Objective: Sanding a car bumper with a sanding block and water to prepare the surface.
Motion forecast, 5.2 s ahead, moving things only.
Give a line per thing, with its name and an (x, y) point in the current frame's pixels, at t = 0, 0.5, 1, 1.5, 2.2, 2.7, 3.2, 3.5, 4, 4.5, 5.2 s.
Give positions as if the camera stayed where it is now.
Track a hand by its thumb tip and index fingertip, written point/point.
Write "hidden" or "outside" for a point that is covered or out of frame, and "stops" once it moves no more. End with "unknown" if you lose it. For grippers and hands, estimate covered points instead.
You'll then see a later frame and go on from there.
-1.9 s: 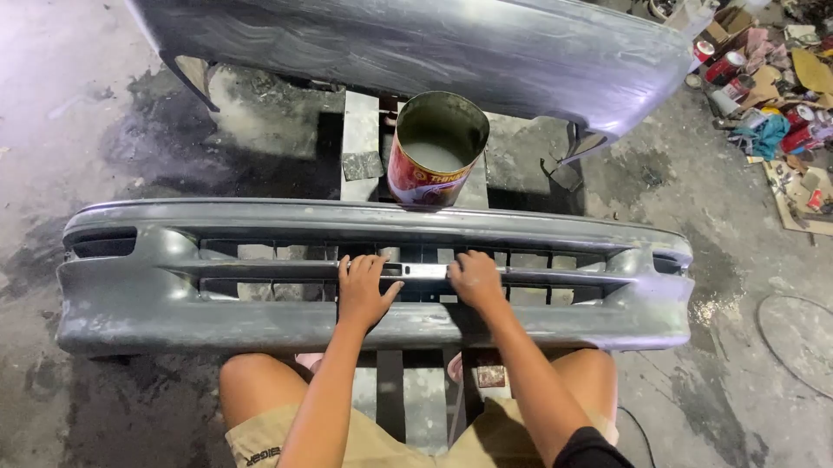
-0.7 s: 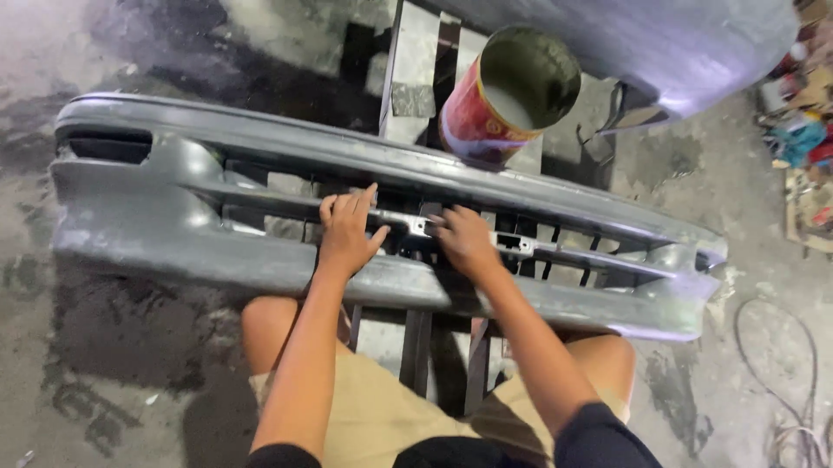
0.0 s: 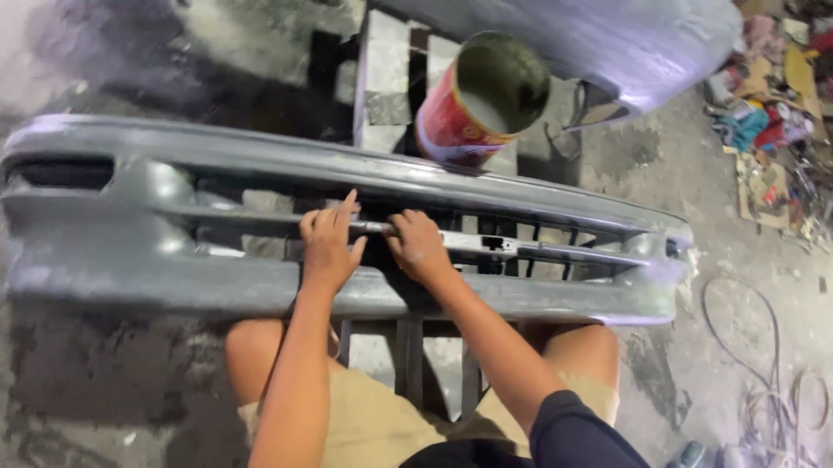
dark folded sandpaper: hidden hidden (537, 252) (600, 249) (449, 224) (392, 225) (535, 234) (414, 213) hidden hidden hidden
left hand: (361, 240)/(354, 191) (371, 243)/(365, 197) (448, 266)/(445, 234) (526, 269)/(514, 236) (385, 242)/(373, 210) (373, 247)/(372, 191) (379, 228)/(371, 198) (370, 230)/(360, 192) (373, 230)/(362, 189) (349, 234)/(356, 180) (488, 273)/(481, 227)
right hand: (388, 237)/(390, 224) (423, 227)/(431, 232) (530, 251)/(536, 247) (592, 234)/(596, 252) (448, 230)/(453, 225) (391, 229)/(390, 220) (527, 231)/(533, 239) (408, 224)/(416, 221) (479, 233)/(482, 223) (361, 223)/(367, 218) (518, 250)/(522, 232)

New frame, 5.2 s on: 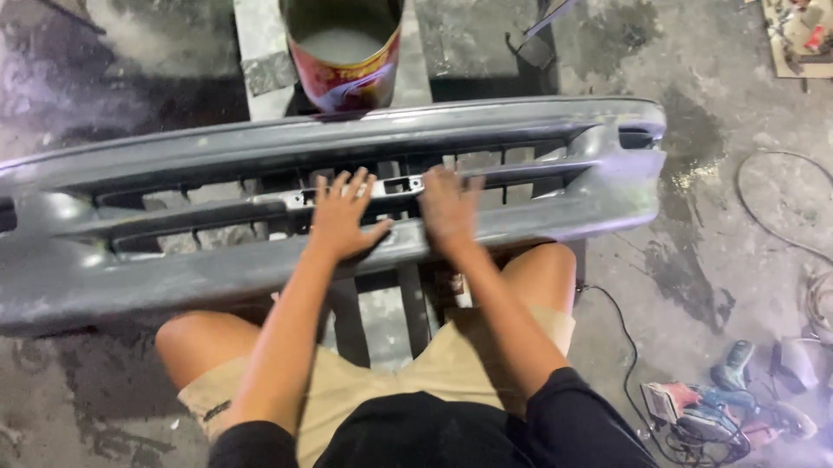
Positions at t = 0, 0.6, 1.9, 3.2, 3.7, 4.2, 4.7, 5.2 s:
dark folded sandpaper: hidden hidden (436, 172) (434, 173) (478, 175) (509, 201) (493, 198) (440, 180)
left hand: (389, 226)/(373, 180) (401, 222)/(385, 172) (395, 224)/(378, 175) (394, 225)/(377, 176) (397, 221)/(386, 178) (467, 209)/(451, 173) (422, 214)/(420, 169) (390, 208)/(392, 170)
right hand: (425, 193)/(423, 173) (408, 212)/(417, 170) (434, 173)/(441, 172) (431, 178)/(434, 169) (487, 160)/(488, 162) (513, 181)/(517, 168) (502, 177)/(495, 172) (430, 175)/(434, 166)

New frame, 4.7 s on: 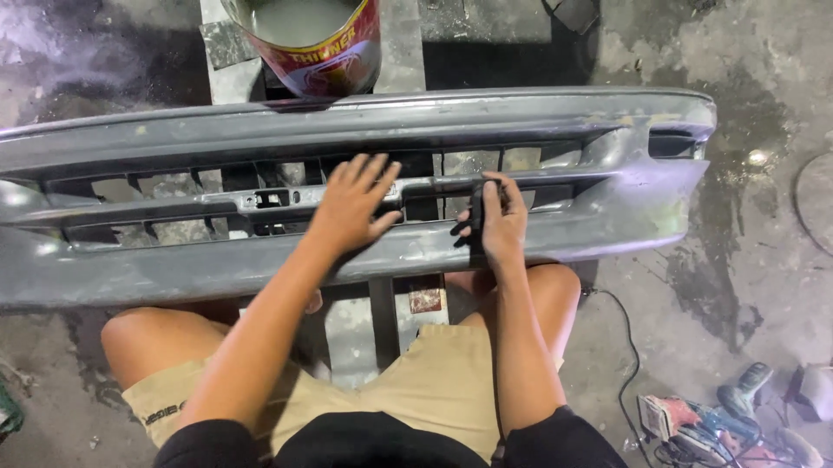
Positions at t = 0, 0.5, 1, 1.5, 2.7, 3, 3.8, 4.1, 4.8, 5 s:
dark folded sandpaper: (480, 207) (414, 182) (418, 172) (402, 177) (400, 193) (394, 190) (378, 206) (383, 211) (345, 39) (352, 31)
left hand: (397, 217)/(396, 165) (360, 208)/(363, 164) (358, 208)/(358, 162) (361, 210)/(364, 163) (369, 202)/(366, 154) (370, 222)/(365, 177) (378, 230)/(372, 199) (369, 211)/(370, 206) (322, 53)/(317, 43) (345, 49)/(331, 39)
right hand: (492, 182)/(485, 174) (404, 175)/(409, 164) (418, 178)/(418, 157) (393, 178)/(395, 172) (394, 190)/(398, 173) (390, 186)/(391, 183) (381, 216)/(391, 197) (410, 219)/(394, 208) (363, 50)/(364, 38) (357, 50)/(368, 42)

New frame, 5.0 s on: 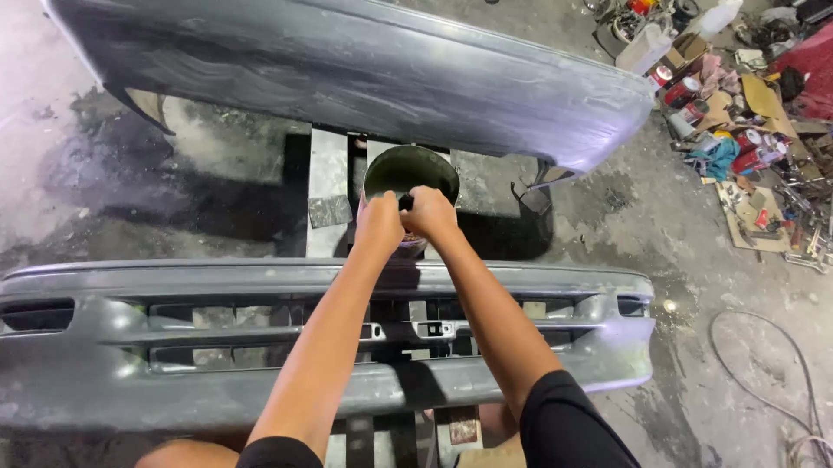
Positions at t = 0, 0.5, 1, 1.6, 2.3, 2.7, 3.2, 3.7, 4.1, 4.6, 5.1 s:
dark folded sandpaper: (405, 203) hidden hidden (396, 204) (403, 200) (395, 212) (392, 304) (382, 312) (320, 304) (326, 317) (461, 329)
left hand: (401, 216)/(390, 208) (387, 239)/(390, 232) (386, 227)/(385, 232) (333, 222)/(332, 206) (309, 260)/(302, 249) (316, 281)/(295, 252) (385, 351)/(377, 317) (399, 351)/(390, 319) (329, 360)/(319, 321) (355, 358)/(335, 321) (467, 358)/(452, 318)
right hand: (404, 215)/(410, 208) (411, 221)/(408, 211) (412, 205)/(406, 213) (395, 210)/(385, 200) (396, 199)/(399, 199) (397, 196)/(383, 199) (400, 283)/(386, 287) (398, 297)/(381, 295) (333, 292)/(323, 284) (340, 313)/(324, 310) (467, 332)/(452, 326)

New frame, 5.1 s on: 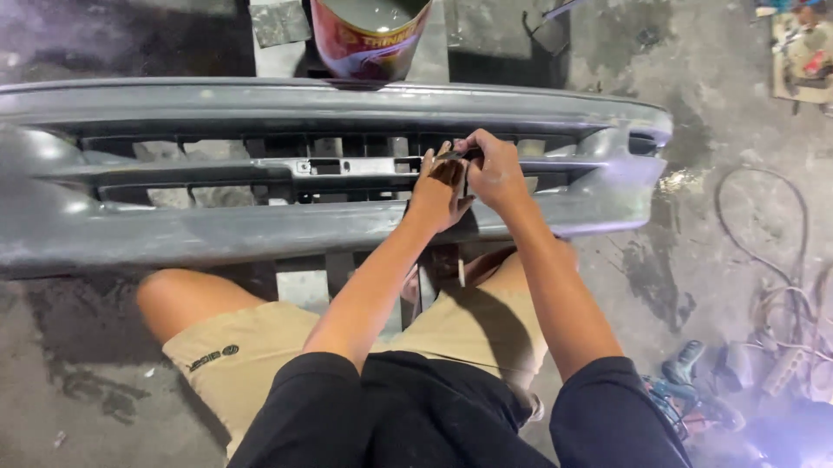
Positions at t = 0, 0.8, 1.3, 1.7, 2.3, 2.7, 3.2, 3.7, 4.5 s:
dark folded sandpaper: (470, 156) (521, 171) (487, 161) (494, 164) (508, 169) (562, 161) (581, 162) (573, 167) (523, 167)
left hand: (475, 199)/(463, 161) (476, 188)/(480, 158) (467, 182)/(472, 151) (467, 181)/(467, 144) (465, 179)/(463, 147) (466, 178)/(462, 152) (453, 185)/(455, 164) stops
right hand: (477, 160)/(461, 152) (524, 183)/(517, 158) (475, 164)/(480, 163) (508, 166)/(510, 164) (492, 163)/(505, 163) (551, 163)/(556, 166) (568, 157)/(575, 162) (562, 163)/(568, 163) (509, 157)/(515, 158)

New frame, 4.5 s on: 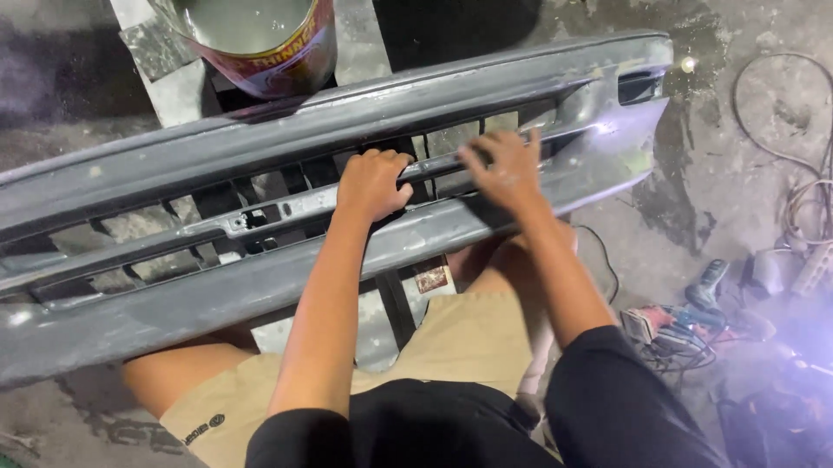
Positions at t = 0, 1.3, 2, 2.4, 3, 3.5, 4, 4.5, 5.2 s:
dark folded sandpaper: (480, 156) (547, 135) (485, 154) (445, 166) hidden hidden hidden hidden hidden
left hand: (407, 187)/(405, 161) (407, 188)/(402, 165) (409, 190)/(404, 163) (408, 190)/(403, 162) (377, 202)/(379, 165) (379, 207)/(362, 139) stops
right hand: (460, 150)/(470, 145) (536, 126)/(541, 138) (497, 144)/(508, 144) (427, 157)/(439, 163) (471, 144)/(479, 152) (422, 166)/(428, 164) (405, 173)/(416, 161) (397, 172)/(416, 173) (459, 140)/(470, 153)

